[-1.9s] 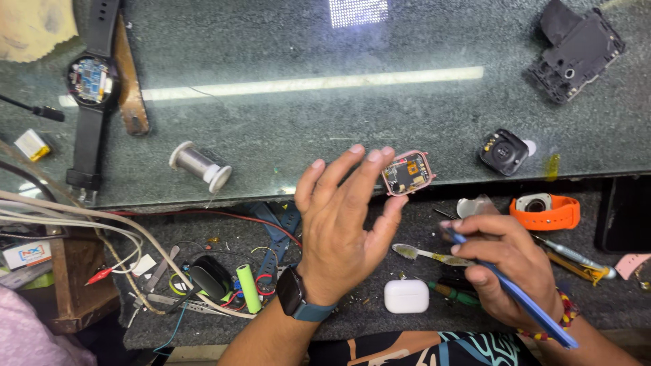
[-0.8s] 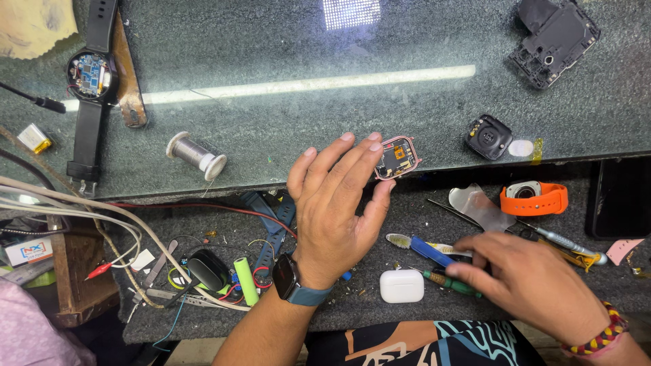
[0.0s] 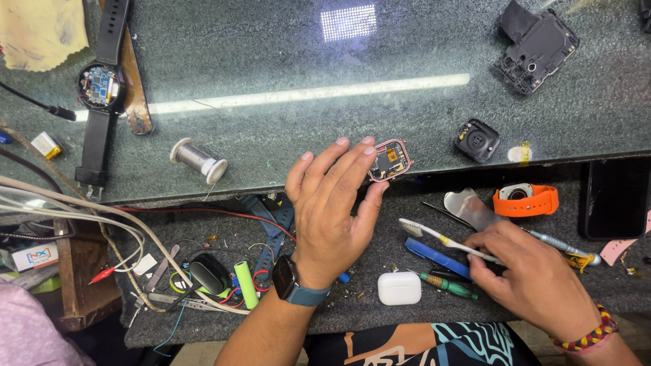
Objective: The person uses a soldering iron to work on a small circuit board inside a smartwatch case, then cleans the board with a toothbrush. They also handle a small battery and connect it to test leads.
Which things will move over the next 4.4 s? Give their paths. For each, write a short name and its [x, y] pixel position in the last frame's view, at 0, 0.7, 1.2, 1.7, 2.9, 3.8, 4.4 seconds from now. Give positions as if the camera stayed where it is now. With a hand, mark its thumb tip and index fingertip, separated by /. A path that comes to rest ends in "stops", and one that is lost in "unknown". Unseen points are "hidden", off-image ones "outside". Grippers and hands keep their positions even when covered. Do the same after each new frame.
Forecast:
white and yellow toothbrush: [455, 244] [445, 250] [445, 250] [445, 250] [445, 250] [445, 250] [426, 254]
left hand: [380, 185]/[372, 151] [381, 186]/[373, 150] [377, 186]/[375, 151] [379, 188]/[378, 152] [379, 185]/[380, 158] [382, 187]/[381, 164] [386, 187]/[385, 163]
right hand: [466, 263]/[470, 243] [524, 274]/[538, 272] [526, 268]/[535, 268] [524, 266]/[530, 265] [491, 274]/[503, 257] [458, 261]/[459, 234] [433, 262]/[425, 232]

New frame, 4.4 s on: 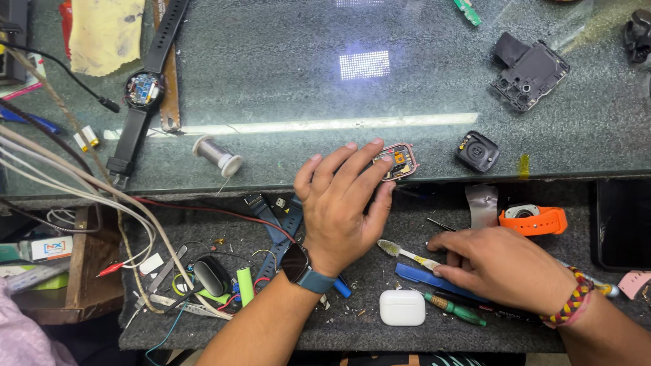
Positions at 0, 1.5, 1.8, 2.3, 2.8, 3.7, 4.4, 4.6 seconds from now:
white and yellow toothbrush: [427, 262] [430, 269] [435, 263] [448, 235] [437, 247] [420, 268] [426, 267] [430, 261]
left hand: [388, 184]/[388, 160] [386, 183]/[384, 157] [383, 184]/[379, 156] [397, 184]/[370, 144] [390, 183]/[368, 146] [408, 173]/[358, 129] [402, 176]/[360, 133] [405, 174]/[349, 128]
right hand: [435, 273]/[428, 245] [444, 280]/[439, 266] [443, 276]/[440, 257] [449, 256]/[447, 225] [440, 269]/[433, 240] [441, 282]/[427, 248] [443, 275]/[431, 247] [454, 255]/[452, 233]

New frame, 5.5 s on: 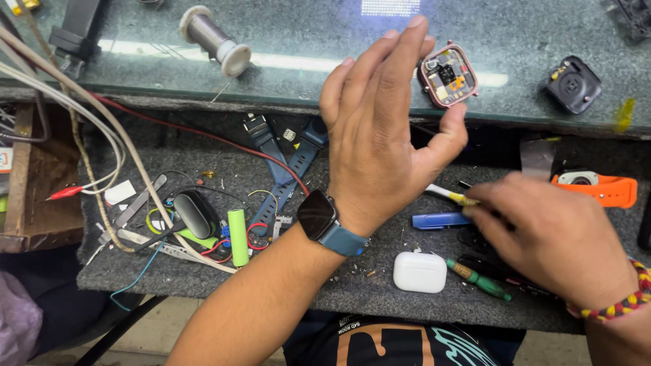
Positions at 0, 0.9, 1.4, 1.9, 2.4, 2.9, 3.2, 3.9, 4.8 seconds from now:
open pink smartwatch case: [448, 76] [448, 84] [446, 82] [445, 83] [437, 77] [434, 66] [435, 69] [442, 64] [437, 63]
long blue hand tool: [444, 221] [459, 226] [453, 218] [446, 217] [452, 228] [442, 223] [443, 224] [443, 229] [448, 231]
white and yellow toothbrush: [463, 199] [449, 196] stops
left hand: [456, 110]/[412, 18] [451, 119]/[432, 49] [447, 117]/[435, 50] [451, 119]/[430, 48] [440, 109]/[421, 41] [450, 110]/[410, 33] [462, 110]/[404, 31] [451, 101]/[400, 19] [455, 101]/[394, 19]
right hand: [474, 222]/[479, 204] [467, 243]/[459, 201] [464, 240]/[461, 198] [460, 239]/[457, 204] [466, 246]/[444, 214] [467, 245]/[441, 210] [467, 247]/[442, 212] [464, 262]/[440, 220] [458, 253]/[443, 223]

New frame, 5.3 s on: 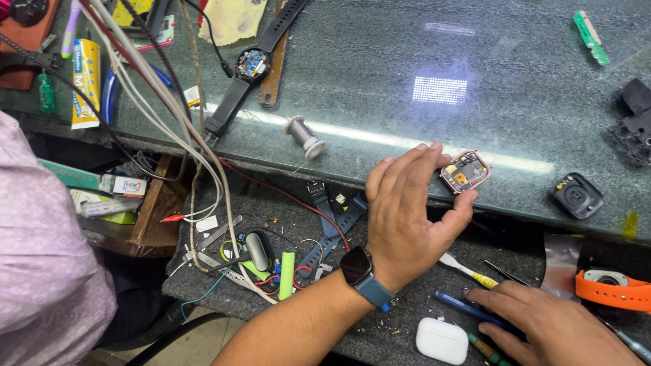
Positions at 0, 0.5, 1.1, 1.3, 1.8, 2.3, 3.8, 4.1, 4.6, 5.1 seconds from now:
open pink smartwatch case: [465, 172] [466, 172] [467, 185] stops
long blue hand tool: [471, 310] [471, 302] [473, 304] [471, 302] [458, 303] [456, 303] [461, 307] [458, 308] [484, 302] [461, 312]
small silver battery with yellow tape: [192, 98] [192, 98] [192, 98] [192, 98] [192, 98] hidden hidden hidden [499, 341] [420, 334]
left hand: [469, 199]/[437, 145] [471, 200]/[443, 155] [462, 204]/[438, 154] [382, 195]/[375, 170] [121, 108]/[125, 88] [162, 100]/[151, 90] unknown
right hand: [489, 336]/[476, 297] [490, 332]/[473, 288] [487, 335]/[470, 287] [484, 331]/[471, 286] [476, 326]/[463, 284] [480, 322]/[466, 289] [479, 321]/[469, 288] [477, 321]/[468, 288] [486, 324]/[475, 288] [475, 323]/[465, 288]

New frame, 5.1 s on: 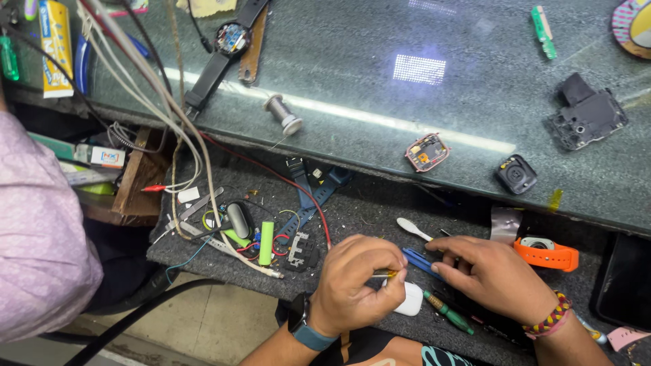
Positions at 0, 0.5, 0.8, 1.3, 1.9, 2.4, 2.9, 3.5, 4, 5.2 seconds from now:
long blue hand tool: [422, 263] [415, 261] [405, 253] [407, 253] [411, 251] stops
small silver battery with yellow tape: [384, 274] [265, 225] [148, 241] [235, 255] [346, 272] [297, 293] [369, 287] [376, 288] [374, 283] [373, 277]
white test leads with red clip: [154, 188] [154, 188] [154, 188] [153, 189] [421, 229] [459, 239] [425, 270] [410, 283] [409, 284] [405, 276]
left hand: [403, 273]/[395, 264] [269, 243]/[270, 225] [164, 221]/[155, 209] [199, 173]/[189, 174] [367, 277]/[374, 270] [304, 296]/[295, 272] [391, 281]/[394, 271] [392, 294]/[404, 248] [390, 288]/[403, 250] [391, 279]/[395, 246]
right hand: [434, 271]/[426, 243] [415, 273]/[409, 251] [413, 272]/[407, 247] [418, 271]/[411, 246] [432, 268]/[400, 240] [457, 252]/[437, 231] [420, 281]/[421, 253] [414, 291]/[397, 279] [416, 293]/[398, 281] [400, 278]/[409, 262]

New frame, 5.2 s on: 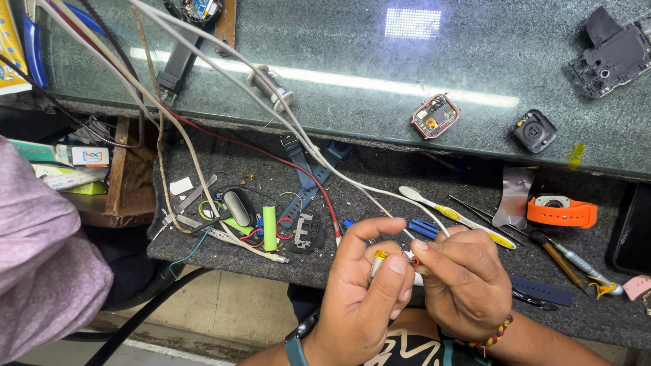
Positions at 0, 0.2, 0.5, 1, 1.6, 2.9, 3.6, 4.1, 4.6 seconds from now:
small silver battery with yellow tape: [378, 263] [378, 264] [378, 264] [379, 267] [376, 267] [378, 269] [377, 274] [370, 280] [372, 286]
white test leads with red clip: [414, 260] [414, 261] [413, 261] [413, 261] [413, 262] [413, 262] [411, 261] [406, 269] [409, 276]
left hand: [399, 264]/[400, 227] [399, 264]/[400, 227] [401, 265]/[399, 226] [403, 268]/[401, 229] [400, 265]/[400, 228] [402, 267]/[398, 226] [403, 275]/[391, 225] [395, 281]/[383, 222] [400, 286]/[391, 230]
right hand: [408, 260]/[417, 244] [408, 261]/[417, 245] [406, 262]/[415, 246] [409, 261]/[415, 245] [409, 258]/[415, 246] [411, 264]/[410, 247] [412, 264]/[406, 248] [405, 277]/[402, 261] [407, 280]/[406, 264]

